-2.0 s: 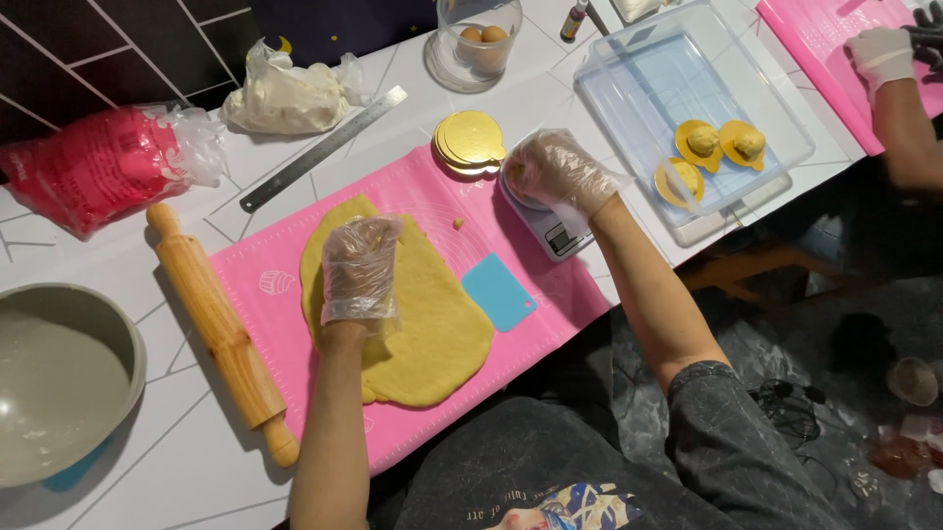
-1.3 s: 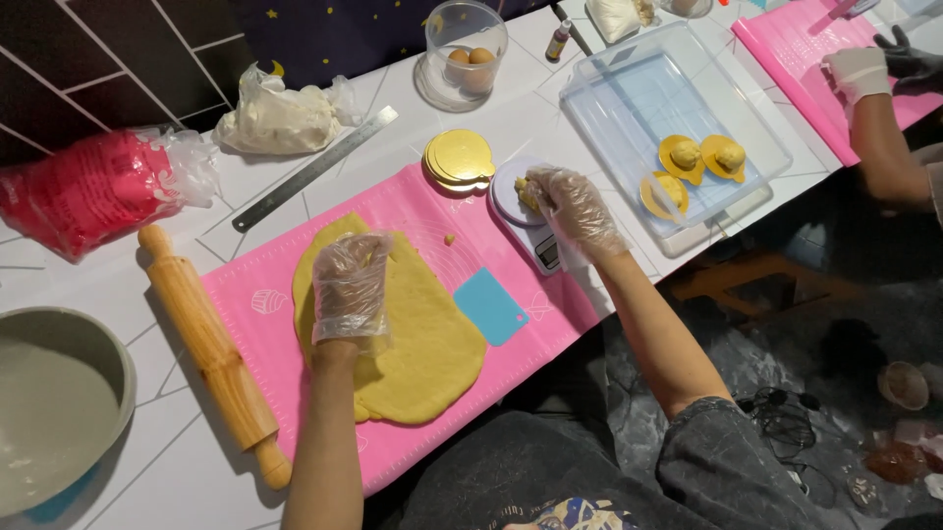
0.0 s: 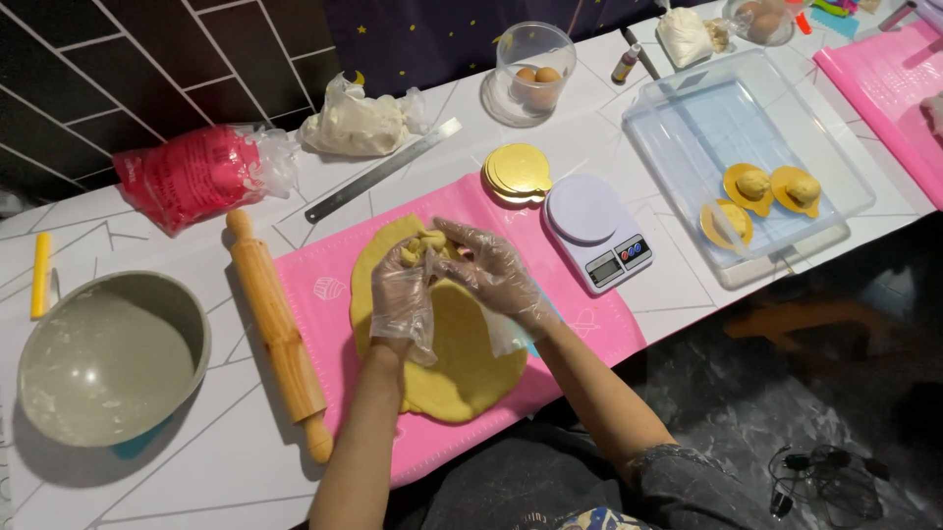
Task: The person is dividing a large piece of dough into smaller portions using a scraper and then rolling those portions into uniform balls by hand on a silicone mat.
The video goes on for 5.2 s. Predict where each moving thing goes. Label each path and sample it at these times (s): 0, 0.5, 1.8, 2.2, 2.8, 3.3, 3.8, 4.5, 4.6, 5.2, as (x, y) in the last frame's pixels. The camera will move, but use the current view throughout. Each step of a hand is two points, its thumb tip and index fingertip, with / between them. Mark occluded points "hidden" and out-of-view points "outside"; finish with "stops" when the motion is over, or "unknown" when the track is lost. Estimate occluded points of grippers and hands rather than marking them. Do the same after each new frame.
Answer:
small yellow dough portion: (423, 244) (433, 250) (404, 245) (418, 247) (420, 244) (421, 244) (417, 249) (430, 245) stops
left hand: (433, 249)/(422, 230) (430, 247)/(430, 230) (421, 246)/(409, 222) (416, 246)/(404, 217) (419, 247)/(406, 226) (413, 242)/(402, 224) (407, 234)/(410, 224) (441, 252)/(424, 231) (438, 252)/(423, 234) (423, 239)/(419, 236)
right hand: (432, 265)/(431, 215) (444, 256)/(430, 238) (434, 272)/(411, 252) (418, 261)/(407, 212) (431, 245)/(419, 224) (433, 244)/(428, 219) (422, 293)/(397, 271) (433, 248)/(428, 237) (433, 250)/(430, 239) (436, 235)/(433, 219)

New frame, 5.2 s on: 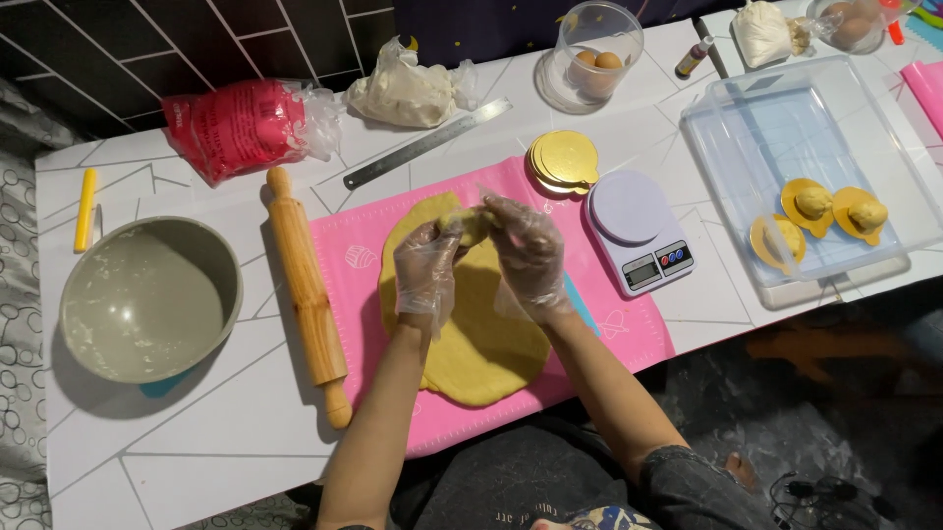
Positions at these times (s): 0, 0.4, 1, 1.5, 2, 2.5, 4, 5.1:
small yellow dough portion: (467, 225) (464, 234) (459, 247) (483, 270) (506, 281) (473, 225) (471, 232) hidden
left hand: (464, 219)/(460, 216) (443, 210)/(444, 201) (465, 224)/(459, 225) (514, 283)/(506, 274) (527, 280)/(523, 265) (458, 214)/(464, 204) (460, 217)/(454, 212) (539, 300)/(529, 311)
right hand: (478, 217)/(478, 200) (451, 258)/(440, 219) (486, 233)/(493, 167) (477, 207)/(519, 146) (506, 192)/(503, 168) (470, 247)/(480, 202) (562, 233)/(516, 193) (515, 217)/(573, 150)

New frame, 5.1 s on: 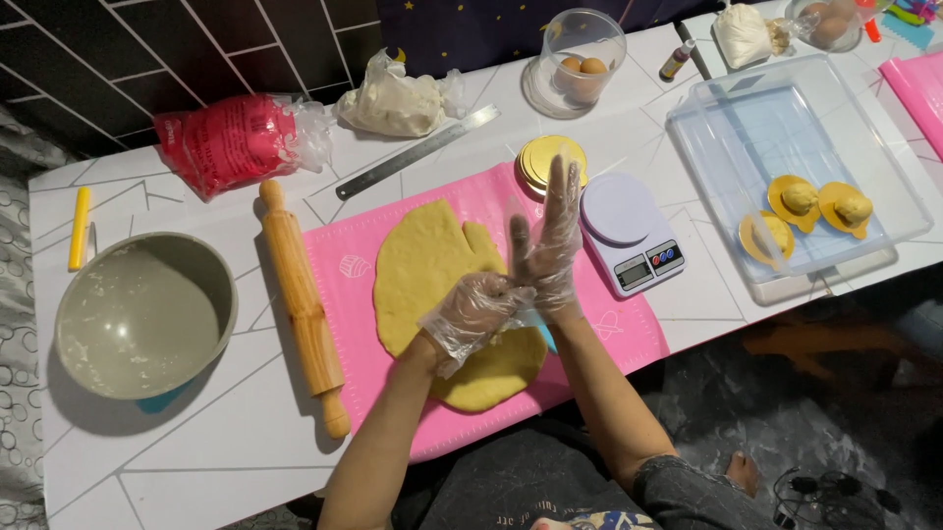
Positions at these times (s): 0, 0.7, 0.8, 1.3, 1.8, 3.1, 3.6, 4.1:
small yellow dough portion: hidden (454, 235) (462, 232) (468, 243) (469, 240) (460, 251) (471, 273) hidden
left hand: (530, 304)/(521, 315) (466, 240)/(452, 208) (464, 241)/(454, 207) (488, 245)/(465, 218) (469, 242)/(468, 222) (447, 237)/(445, 200) (430, 250)/(452, 215) (445, 262)/(467, 255)
right hand: (501, 224)/(554, 156) (464, 249)/(471, 211) (463, 249)/(476, 209) (475, 255)/(481, 230) (469, 250)/(477, 213) (469, 255)/(465, 233) (501, 216)/(463, 192) (451, 249)/(432, 188)

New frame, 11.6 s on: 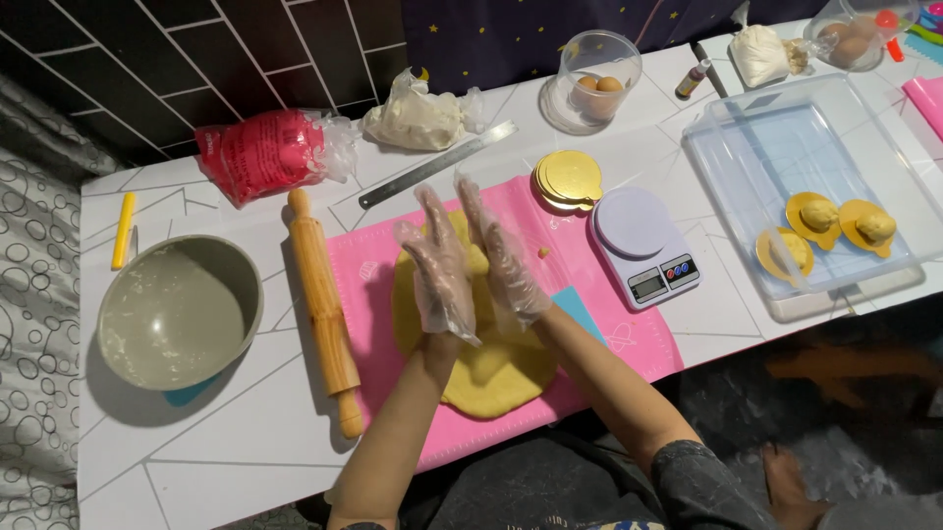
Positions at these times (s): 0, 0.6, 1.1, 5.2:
left hand: (403, 231)/(417, 195) (430, 239)/(440, 203) (432, 236)/(431, 197) (428, 227)/(408, 186)
right hand: (510, 209)/(477, 175) (525, 195)/(482, 159) (503, 207)/(486, 165) (476, 227)/(462, 226)

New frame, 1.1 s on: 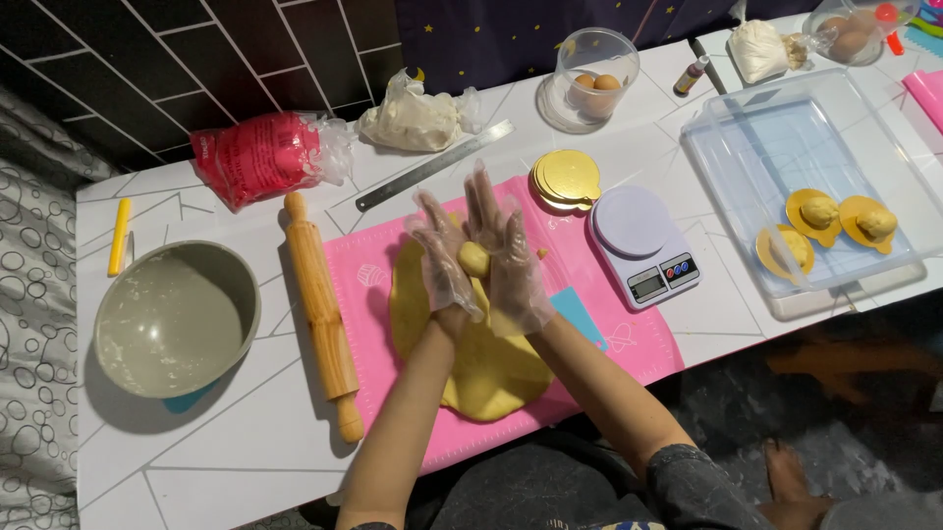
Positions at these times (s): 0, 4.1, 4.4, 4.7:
small yellow dough portion: (473, 259) (470, 268) (502, 254) (580, 169)
left hand: (429, 236)/(428, 197) (424, 227)/(404, 186) (399, 209)/(424, 181) (408, 216)/(448, 202)
right hand: (499, 207)/(482, 165) (473, 227)/(459, 226) (499, 236)/(492, 231) (562, 177)/(568, 163)

